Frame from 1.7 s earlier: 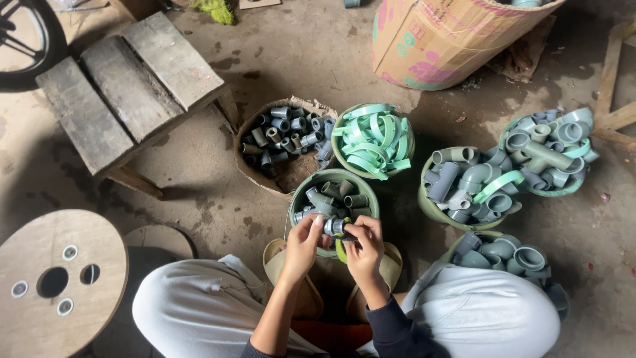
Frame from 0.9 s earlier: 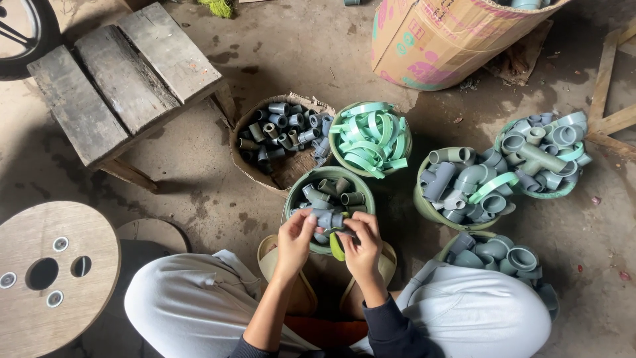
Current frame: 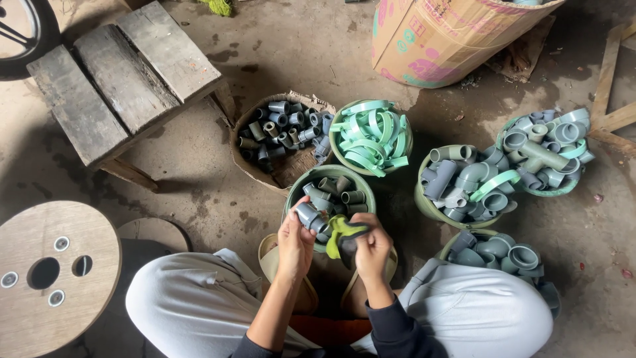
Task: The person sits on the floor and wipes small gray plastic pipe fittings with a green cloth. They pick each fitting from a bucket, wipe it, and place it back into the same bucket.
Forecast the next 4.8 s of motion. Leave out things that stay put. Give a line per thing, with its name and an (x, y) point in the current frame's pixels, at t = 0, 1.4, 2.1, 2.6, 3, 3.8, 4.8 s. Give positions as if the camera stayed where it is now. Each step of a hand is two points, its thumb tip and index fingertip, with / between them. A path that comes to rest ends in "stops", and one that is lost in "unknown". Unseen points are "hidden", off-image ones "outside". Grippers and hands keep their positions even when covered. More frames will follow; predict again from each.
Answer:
green and gray cloth: (344, 237) (339, 236) (341, 233) (330, 236) (349, 222) (342, 227) (353, 222)
gray threaded pipe fitting: (312, 219) (334, 226) (332, 225) (331, 220) (342, 228) (338, 228) (343, 234)
left hand: (294, 213)/(306, 197) (341, 231)/(341, 212) (332, 228)/(340, 221) (314, 213)/(322, 211) (351, 242)/(353, 231) (341, 235)/(342, 224) (340, 234)/(349, 229)
right hand: (355, 222)/(350, 222) (351, 217)/(363, 195) (347, 221)/(364, 196) (332, 230)/(345, 204) (361, 214)/(359, 195) (352, 220)/(356, 197) (361, 216)/(357, 204)

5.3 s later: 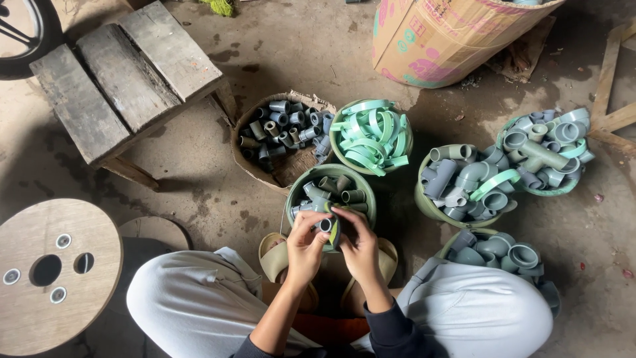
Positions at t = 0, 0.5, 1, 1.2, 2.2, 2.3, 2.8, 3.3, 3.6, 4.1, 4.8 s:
green and gray cloth: (335, 230) (342, 242) (361, 236) (389, 226) (366, 203) (365, 204) (371, 212) (355, 224) (351, 226) (334, 236) (344, 232)
gray threaded pipe fitting: (326, 225) (328, 231) (312, 207) (315, 196) (341, 190) stops
gray-green pipe fitting: hidden hidden hidden hidden hidden hidden (301, 147) (350, 206) (343, 216) (338, 214) (337, 212)
left hand: (327, 230)/(328, 217) (333, 231)/(338, 220) (298, 210)/(299, 200) (313, 200)/(305, 192) (278, 171)/(278, 174) (276, 169)/(275, 173) (302, 151)/(292, 153) (349, 213)/(344, 199) (342, 223)/(343, 206) (327, 211)/(331, 203) (318, 208)/(325, 204)
right hand: (329, 231)/(334, 209) (344, 220)/(334, 222) (385, 217)/(379, 211) (418, 212)/(409, 207) (382, 201)/(379, 184) (378, 202)/(376, 186) (381, 202)/(381, 197) (358, 219)/(365, 211) (354, 213)/(354, 218) (339, 224)/(348, 222) (347, 221)/(349, 223)

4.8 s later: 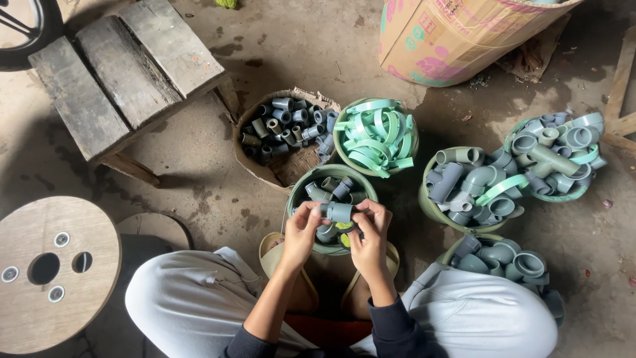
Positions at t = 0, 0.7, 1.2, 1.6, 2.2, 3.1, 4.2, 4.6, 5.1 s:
green and gray cloth: (344, 233) (348, 231) (349, 232) (376, 223) (340, 226) (342, 233) (352, 233) stops
gray-green pipe fitting: (337, 212) (345, 211) (345, 216) (332, 216) (326, 220) (328, 213) (334, 220) (340, 216) (331, 223)
left hand: (317, 208)/(324, 204) (326, 218)/(331, 204) (339, 228)/(337, 212) (319, 219)/(321, 204) (313, 210)/(324, 212) (319, 218)/(322, 202) (342, 231)/(331, 212) (319, 219)/(327, 205) (342, 234)/(331, 211)
right hand: (347, 221)/(349, 224) (353, 220)/(359, 222) (353, 221)/(356, 224) (395, 205)/(388, 200) (341, 226)/(346, 212) (340, 225)/(347, 216) (353, 221)/(359, 223) (361, 220)/(362, 222) (348, 224)/(348, 226)

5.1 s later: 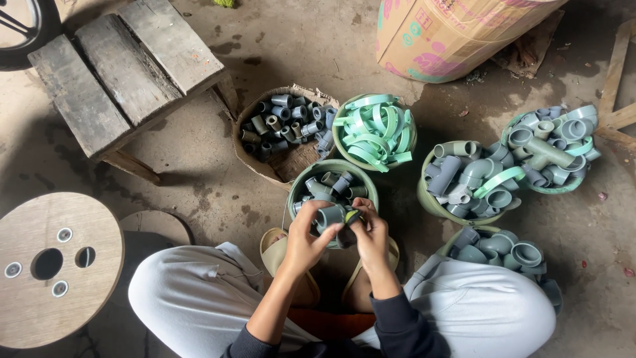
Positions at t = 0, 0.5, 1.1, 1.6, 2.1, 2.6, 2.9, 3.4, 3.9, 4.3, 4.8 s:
green and gray cloth: (351, 223) (374, 209) (342, 224) (343, 228) (350, 219) (371, 209) (398, 206) (387, 210) (363, 206) (367, 203) (361, 214)
gray-green pipe fitting: (331, 217) (332, 217) (333, 216) (339, 215) (333, 217) (341, 206) (318, 184) (316, 173) stops
dark gray pipe fitting: (266, 146) (266, 146) (266, 146) (266, 146) (266, 146) (266, 146) (266, 146) (266, 146) (265, 144) (287, 137) (354, 184)
left hand: (343, 225)/(332, 203) (337, 228)/(335, 205) (315, 209)/(330, 205) (328, 221)/(325, 211) (314, 208)/(326, 206) (332, 216)/(338, 215) (312, 189)/(306, 181) (281, 179)/(282, 175) (272, 155)/(265, 150) (280, 130)/(274, 138) (351, 177)/(343, 170)
right hand: (348, 215)/(349, 218) (385, 201)/(375, 193) (348, 217)/(346, 216) (338, 227)/(346, 233) (341, 221)/(345, 228) (385, 202)/(377, 193) (429, 206)/(419, 191) (411, 206)/(403, 191) (369, 202)/(375, 199) (381, 197)/(379, 184) (373, 196)/(370, 193)

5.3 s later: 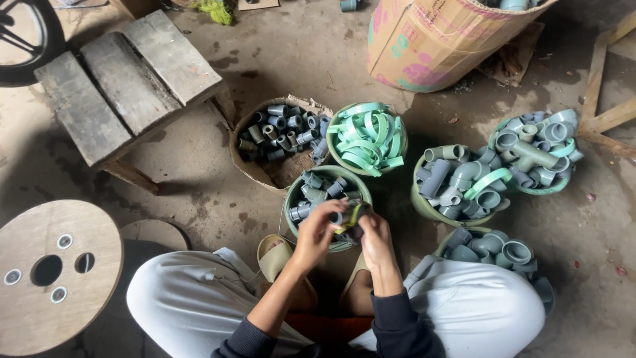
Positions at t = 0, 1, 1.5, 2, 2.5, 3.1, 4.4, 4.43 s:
green and gray cloth: (351, 220) (335, 226) (350, 220) (344, 221) (331, 224) (346, 220) (349, 212) (348, 212)
dark gray pipe fitting: (340, 218) (332, 207) (343, 212) (337, 211) (329, 209) (338, 213) (319, 207) (321, 207)
left hand: (340, 221)/(343, 210) (316, 207)/(324, 196) (340, 222)/(348, 211) (338, 220)/(329, 198) (315, 213)/(318, 201) (339, 222)/(340, 198) (301, 209)/(314, 195) (303, 210)/(316, 197)
right hand: (353, 208)/(351, 215) (340, 217)/(346, 216) (360, 212)/(353, 216) (345, 215)/(349, 217) (339, 215)/(344, 217) (356, 207)/(349, 213) (355, 211)/(352, 205) (351, 212)/(350, 207)

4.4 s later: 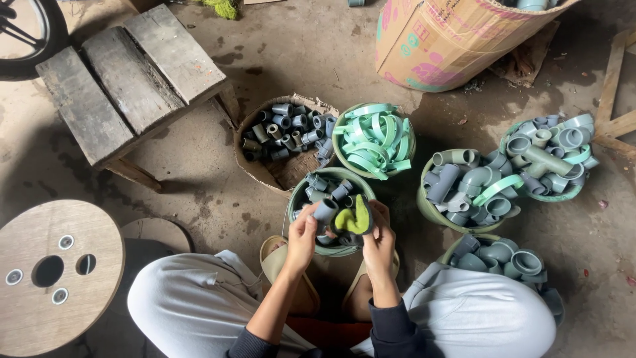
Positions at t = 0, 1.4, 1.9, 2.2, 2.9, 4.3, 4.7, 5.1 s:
green and gray cloth: (354, 218) (349, 230) (347, 235) (350, 234) (347, 235) (343, 233) (363, 229) (350, 204)
dark gray pipe fitting: (325, 211) (349, 215) (351, 218) (353, 217) (354, 217) (355, 223) (347, 219) (346, 218)
left hand: (307, 214)/(320, 200) (339, 229)/(349, 217) (339, 228)/(336, 205) (340, 227)/(337, 209) (341, 226)/(350, 226) (345, 237)/(344, 217) (336, 226)/(333, 209) (342, 233)/(332, 216)
right hand: (356, 218)/(355, 212) (362, 216)/(358, 219) (343, 227)/(362, 222) (362, 219)/(361, 220) (358, 219)/(362, 227) (352, 226)/(363, 231) (393, 220)/(379, 205) (351, 226)/(352, 210)

